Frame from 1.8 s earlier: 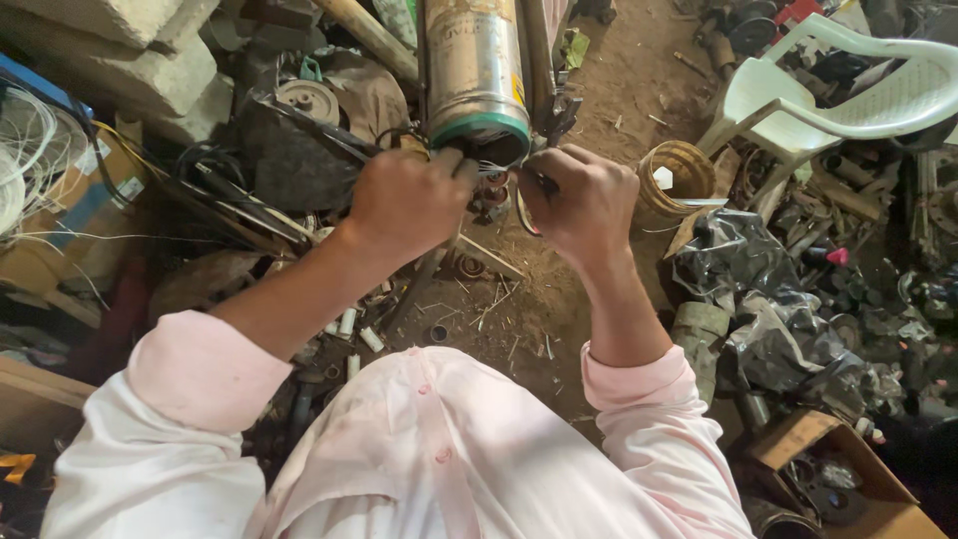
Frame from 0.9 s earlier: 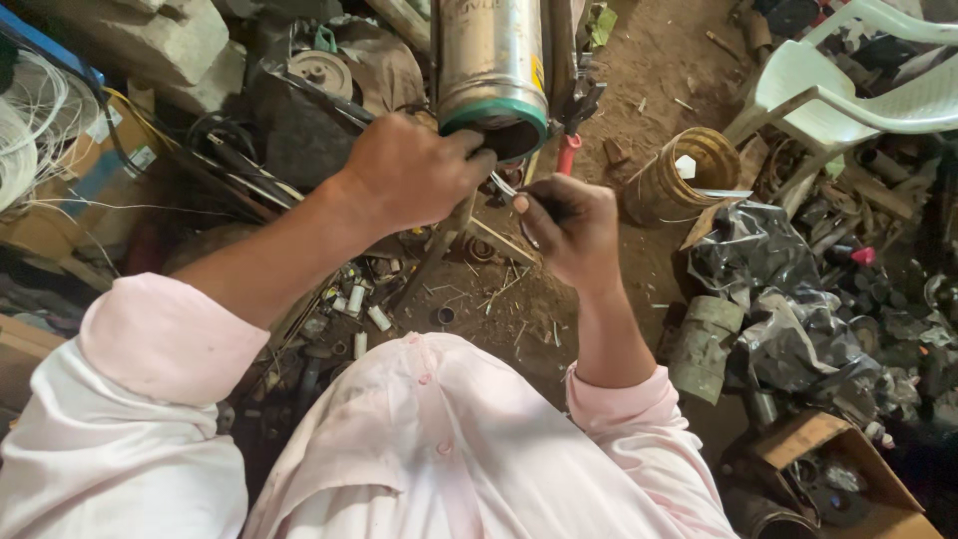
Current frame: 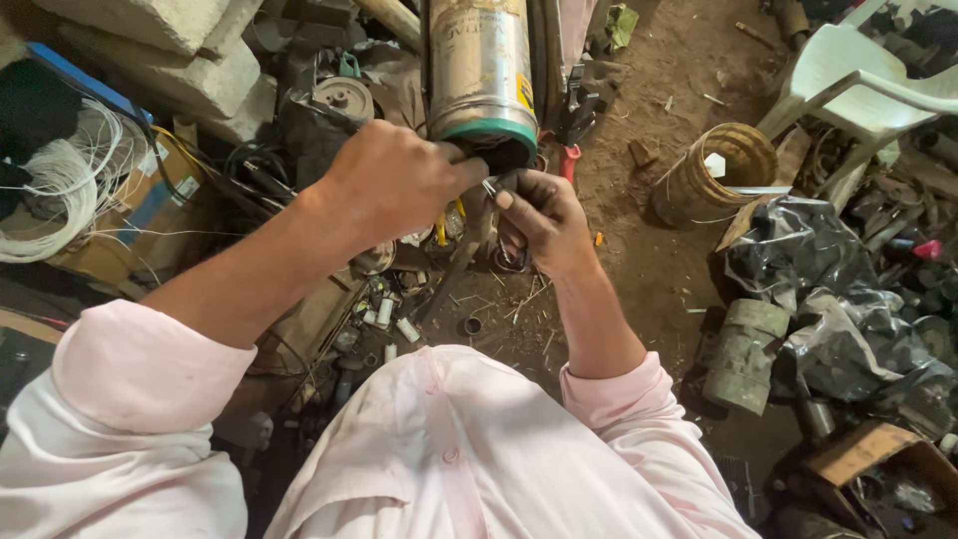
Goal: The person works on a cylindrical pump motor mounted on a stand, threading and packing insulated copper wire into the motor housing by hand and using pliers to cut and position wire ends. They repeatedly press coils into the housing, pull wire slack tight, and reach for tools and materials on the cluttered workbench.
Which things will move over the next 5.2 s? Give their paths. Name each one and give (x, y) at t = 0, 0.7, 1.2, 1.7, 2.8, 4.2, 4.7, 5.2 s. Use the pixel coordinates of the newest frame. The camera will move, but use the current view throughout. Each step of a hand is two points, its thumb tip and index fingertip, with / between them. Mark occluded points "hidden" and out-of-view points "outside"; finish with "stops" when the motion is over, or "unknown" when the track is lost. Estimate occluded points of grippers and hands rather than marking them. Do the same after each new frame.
white insulated winding wire: (491, 189) (488, 201) (510, 229) (521, 225) (526, 227) (520, 242) (520, 221) (518, 214)
left hand: (448, 178)/(464, 170) (459, 178)/(452, 177) (473, 173)/(463, 177) (422, 224)/(447, 184) (450, 187)/(446, 172) (450, 178)/(443, 161) (471, 183)/(458, 172) (457, 185)/(445, 176)
right hand: (501, 194)/(498, 208) (486, 209)/(493, 184) (508, 203)/(498, 182) (530, 197)/(504, 167) (531, 161)/(532, 163) (530, 165)/(531, 181) (546, 168)/(541, 158) (552, 204)/(534, 180)

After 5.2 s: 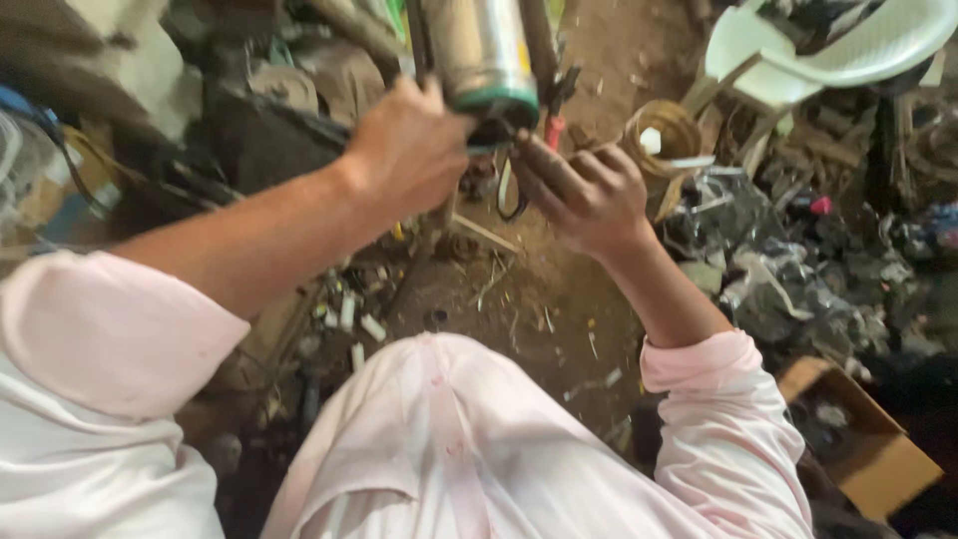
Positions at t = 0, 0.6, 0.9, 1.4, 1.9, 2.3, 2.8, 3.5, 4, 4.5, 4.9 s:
white insulated winding wire: (506, 192) hidden hidden hidden hidden hidden (498, 154) hidden hidden hidden hidden
left hand: (437, 169)/(423, 160) (480, 189)/(473, 161) (460, 145)/(439, 144) (446, 125)/(460, 31) (440, 131)/(469, 23) (431, 135)/(455, 29) (435, 130)/(462, 25) (436, 127)/(469, 23) (443, 132)/(482, 23) (446, 122)/(479, 37) (465, 126)/(466, 51)
right hand: (537, 179)/(520, 158) (519, 137)/(521, 114) (503, 129)/(513, 109) (506, 113)/(526, 95) (451, 182)/(478, 153) (490, 145)/(479, 130) (508, 149)/(510, 136) (477, 176)/(484, 153) (495, 180)/(493, 154) (488, 170)/(487, 154) (494, 161)/(490, 145)

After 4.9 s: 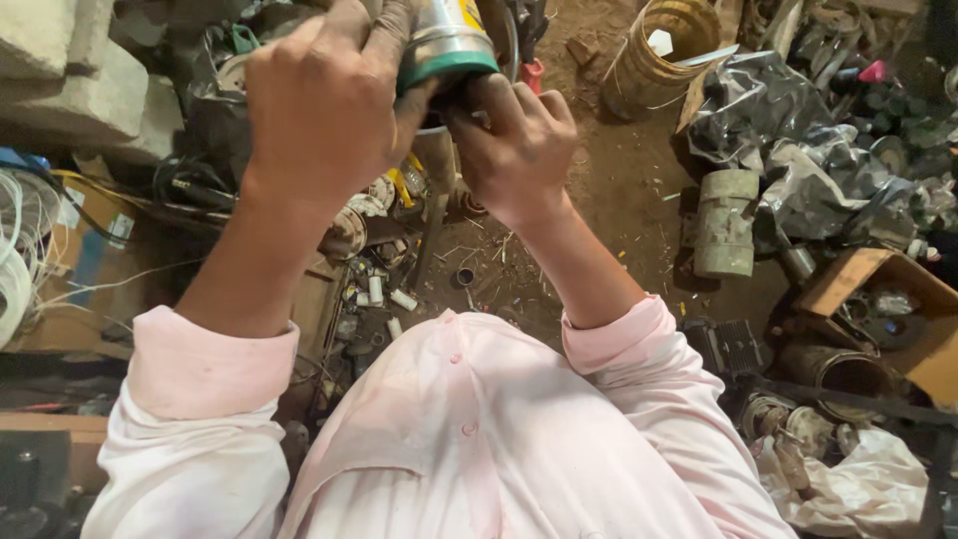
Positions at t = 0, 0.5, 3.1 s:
left hand: (420, 94)/(395, 6) (393, 75)/(389, 4) (397, 79)/(408, 71)
right hand: (463, 125)/(453, 109) (457, 86)/(492, 31) (430, 191)/(459, 124)

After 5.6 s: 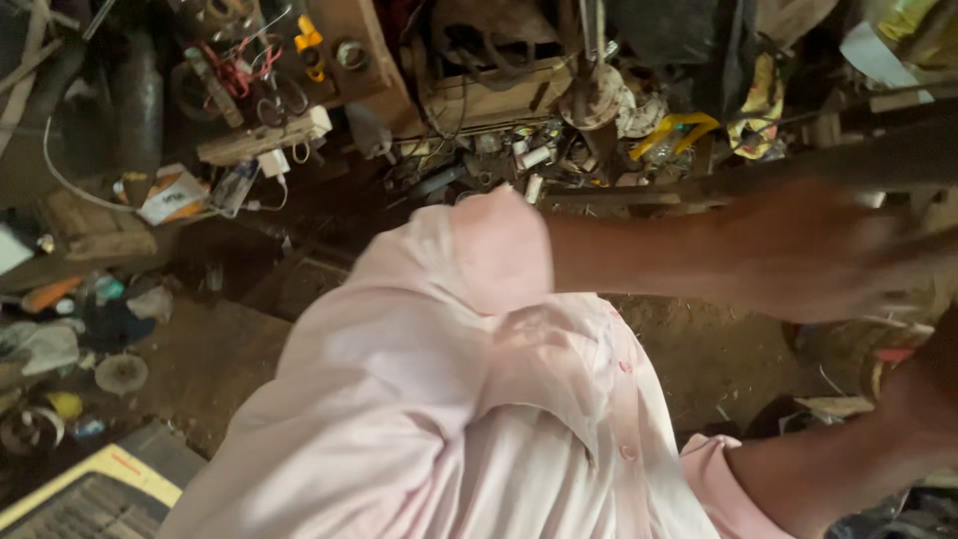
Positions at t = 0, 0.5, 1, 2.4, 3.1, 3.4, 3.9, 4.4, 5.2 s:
red plastic string: (239, 63) (239, 63) (227, 56) (622, 329) (624, 323) (603, 318) (580, 311) (456, 230) (113, 114)
left hand: (876, 293)/(934, 242) (342, 128)/(329, 118) (199, 51)/(201, 52) (480, 240)/(470, 233) (419, 170)/(404, 169) (391, 180)/(372, 162) (538, 287)/(531, 276) (458, 225)/(457, 212) outside/(6, 7)

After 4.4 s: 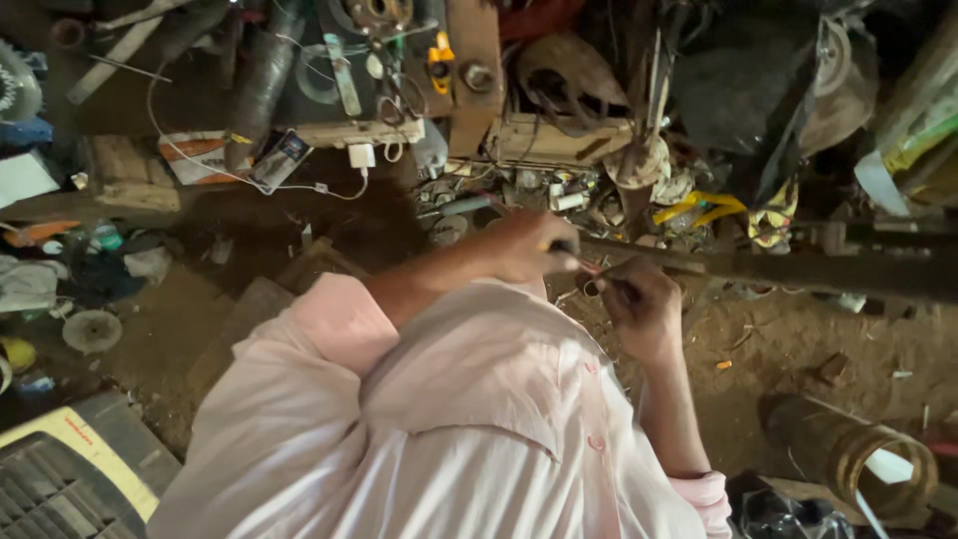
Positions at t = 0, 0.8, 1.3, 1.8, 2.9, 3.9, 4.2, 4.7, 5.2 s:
red plastic string: (590, 269) (389, 106) (254, 4) outside hidden hidden hidden hidden hidden
thin green wire: hidden hidden hidden hidden hidden (496, 101) (665, 146) (821, 330) (859, 343)
short white wire threading loop: hidden hidden hidden hidden hidden (525, 163) (596, 242) (747, 403) (768, 380)
left hand: (577, 263)/(569, 250) outside outside outside (378, 118)/(380, 108) (457, 107)/(460, 113) (638, 140)/(626, 151) (810, 309)/(796, 321) (855, 320)/(845, 323)
right hand: (605, 283)/(606, 279) (431, 116)/(433, 103) outside outside (421, 53)/(439, 32) (571, 222)/(573, 211) (616, 309)/(650, 287) (747, 455)/(792, 435) (766, 429)/(791, 421)

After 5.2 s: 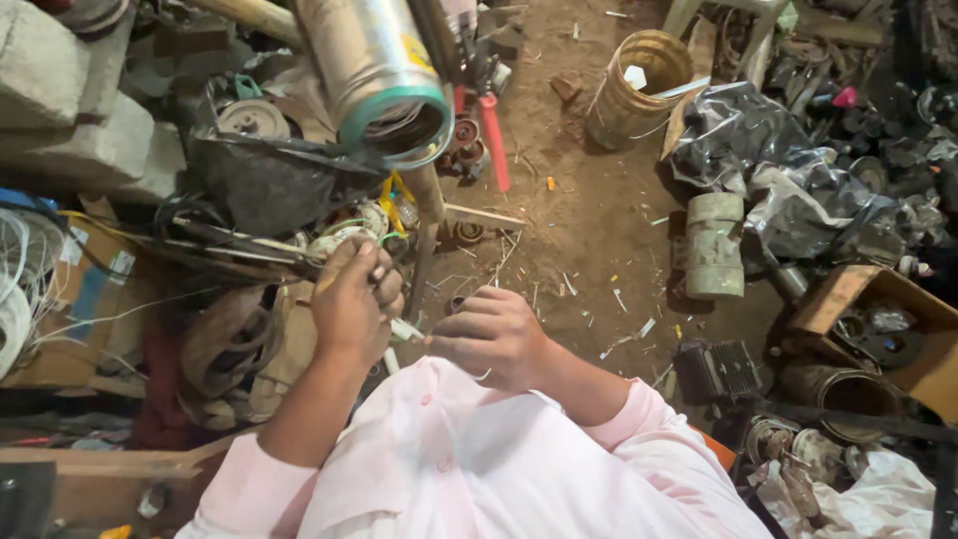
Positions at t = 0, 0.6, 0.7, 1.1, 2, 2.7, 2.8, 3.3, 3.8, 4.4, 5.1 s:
thin green wire: (392, 240) (327, 266) (327, 271) (326, 291) (353, 300) (393, 313) (420, 301) (442, 293) (484, 264) (487, 181) (463, 153)
short white wire threading loop: (412, 332) (465, 189) (457, 165) (443, 137) (413, 172) (411, 165) (411, 165) (411, 165) (411, 165) (413, 168) (420, 183)
left hand: (368, 244)/(369, 253) (334, 255)/(341, 266) (333, 262)/(342, 271) (330, 277)/(341, 287) (361, 284)/(368, 298) (409, 282)/(405, 293) (419, 282)/(413, 287) (441, 285)/(449, 281) (422, 251)/(419, 258) (409, 175)/(432, 190) (423, 184)/(430, 209)
right hand: (448, 352)/(429, 345) (485, 199)/(486, 189) (472, 167)/(470, 159) (445, 136)/(442, 130) (414, 179)/(409, 161) (423, 336)/(416, 301) (433, 319)/(423, 302) (461, 298)/(457, 280) (495, 264)/(498, 251) (507, 166)/(511, 154) (480, 153)/(482, 142)

